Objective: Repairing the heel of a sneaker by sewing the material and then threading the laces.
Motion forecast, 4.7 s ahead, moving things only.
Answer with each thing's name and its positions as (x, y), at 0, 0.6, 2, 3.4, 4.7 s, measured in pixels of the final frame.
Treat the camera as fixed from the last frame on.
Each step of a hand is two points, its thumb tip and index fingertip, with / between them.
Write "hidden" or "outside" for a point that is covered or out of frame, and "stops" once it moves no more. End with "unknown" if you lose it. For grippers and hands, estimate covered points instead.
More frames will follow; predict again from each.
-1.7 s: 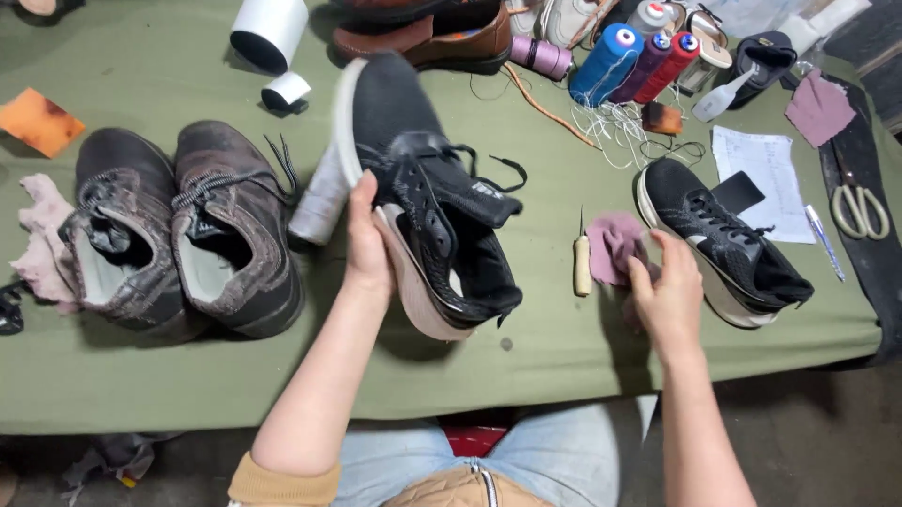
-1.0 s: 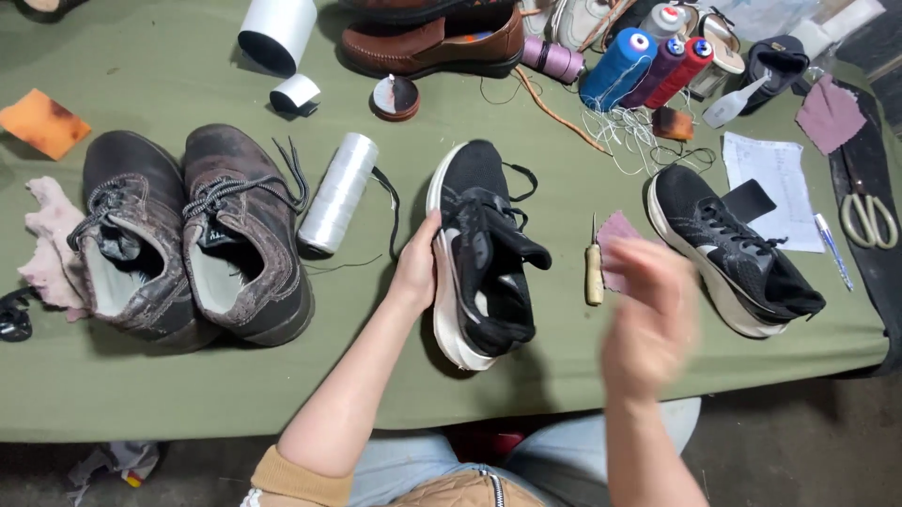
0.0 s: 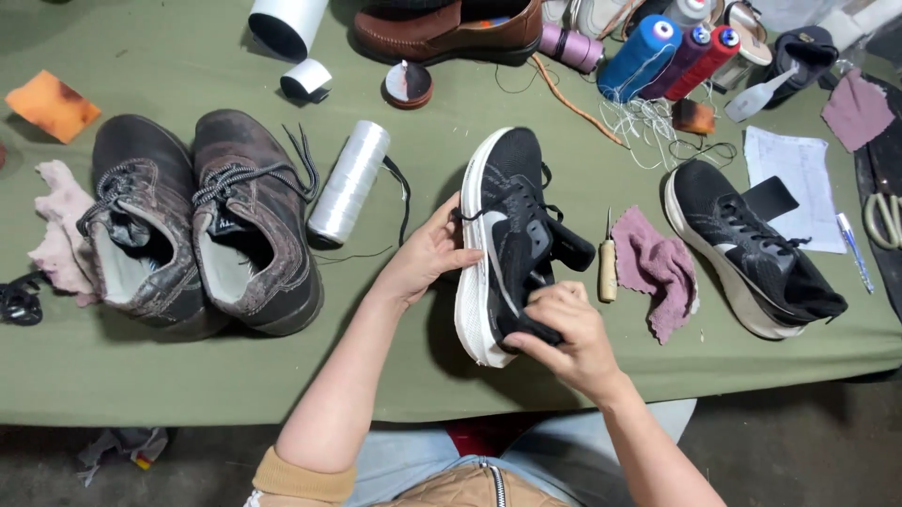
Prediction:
black sneaker with white sole: (510, 242) (479, 217) (485, 274) (514, 250) (512, 247)
black shoelace: (486, 211) (496, 295) (422, 332) (441, 264) (383, 217)
left hand: (479, 256)/(464, 188) (477, 234)/(455, 185) (477, 227)/(490, 217) (421, 234)/(437, 219) (307, 199)/(319, 185)
right hand: (511, 333)/(523, 317) (519, 179)/(495, 128) (502, 303)/(506, 283) (491, 291)/(504, 261) (530, 283)/(550, 284)

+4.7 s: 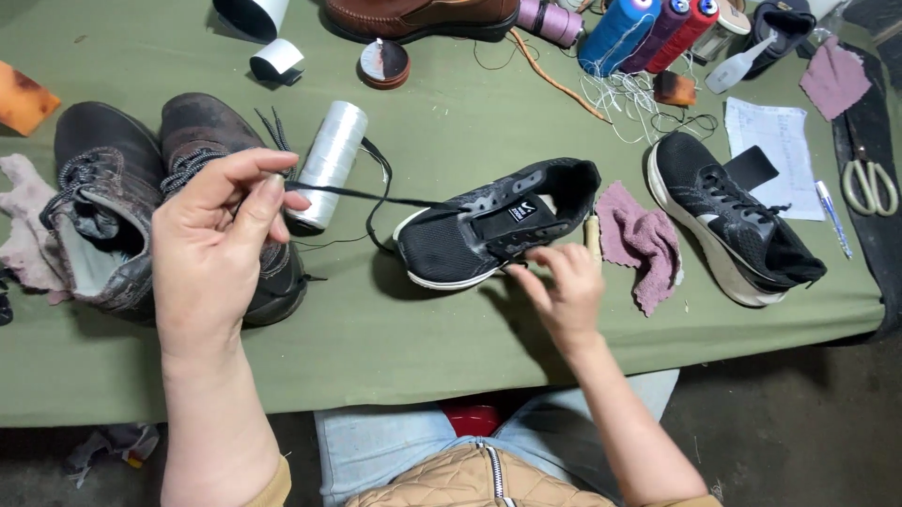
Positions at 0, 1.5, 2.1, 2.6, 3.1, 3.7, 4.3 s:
black sneaker with white sole: (496, 225) (531, 241) (528, 238) (524, 236) (524, 236) (520, 243) (520, 241)
black shoelace: (359, 196) hidden (610, 300) (675, 271) (703, 295) (721, 315) (714, 313)
left hand: (278, 178)/(290, 163) (533, 281)/(521, 262) (544, 282)/(528, 272) (531, 277)/(515, 270) (534, 282)/(521, 274) (508, 282)/(523, 277) (516, 282)/(533, 264)

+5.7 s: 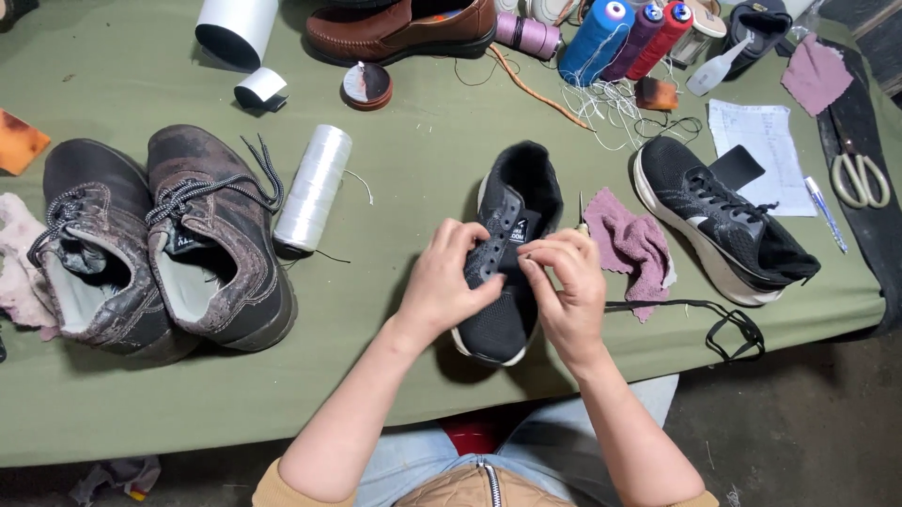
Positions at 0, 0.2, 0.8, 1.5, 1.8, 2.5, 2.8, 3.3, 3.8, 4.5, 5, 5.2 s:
black sneaker with white sole: (510, 246) (517, 234) (523, 258) (521, 256) (521, 259) (523, 257) (525, 258) (518, 260) (518, 260) (477, 268) (482, 342) (476, 317)
black shoelace: (705, 317) (692, 327) (564, 288) (623, 346) (631, 348) (534, 289) (529, 288) (553, 300) (526, 296) (486, 283) (511, 353) (493, 335)
left hand: (497, 281)/(484, 235) (511, 297)/(497, 255) (511, 271)/(492, 276) (508, 264)/(502, 280) (504, 262)/(506, 260) (511, 300)/(500, 288) (511, 290)/(496, 292) (365, 205)/(363, 218) (453, 280)/(461, 285) (109, 79)/(127, 103) (303, 180)/(313, 191) (423, 278)/(423, 296)
right hand: (521, 258)/(519, 260) (498, 244)/(495, 253) (570, 266)/(564, 260) (521, 277)/(518, 270) (524, 283)/(525, 277) (522, 287)/(524, 279) (525, 288)/(526, 267) (575, 259)/(581, 242) (577, 346)/(580, 320) (811, 365)/(798, 351) (743, 252)/(721, 245) (537, 276)/(538, 259)

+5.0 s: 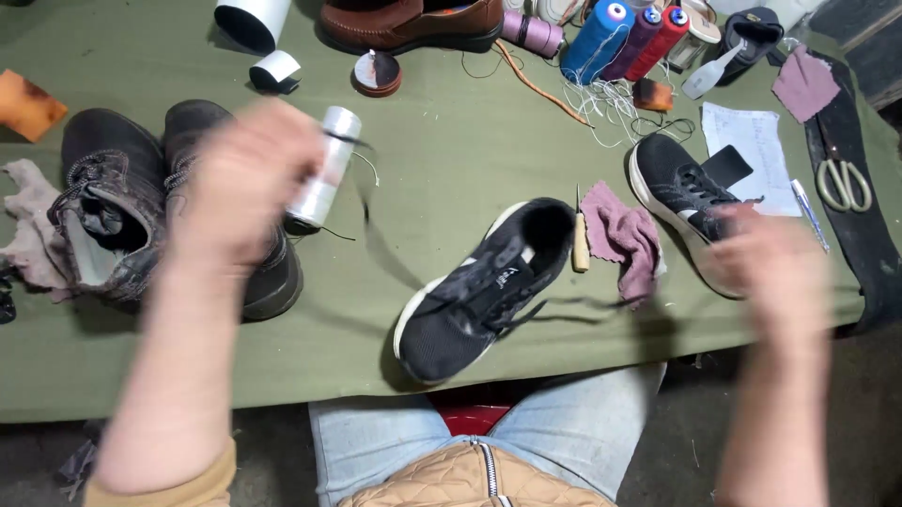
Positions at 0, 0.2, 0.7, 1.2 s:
black sneaker with white sole: (482, 290) (475, 285) (412, 195) (412, 195)
black shoelace: (507, 321) (489, 311) (472, 237) (456, 228)
left hand: (320, 141)/(328, 151) (425, 253)/(424, 271) (378, 119)/(389, 129) (479, 24)/(473, 91)
right hand: (729, 237)/(709, 232) (534, 256)/(535, 242) (585, 170)/(575, 159) (486, 171)/(508, 140)

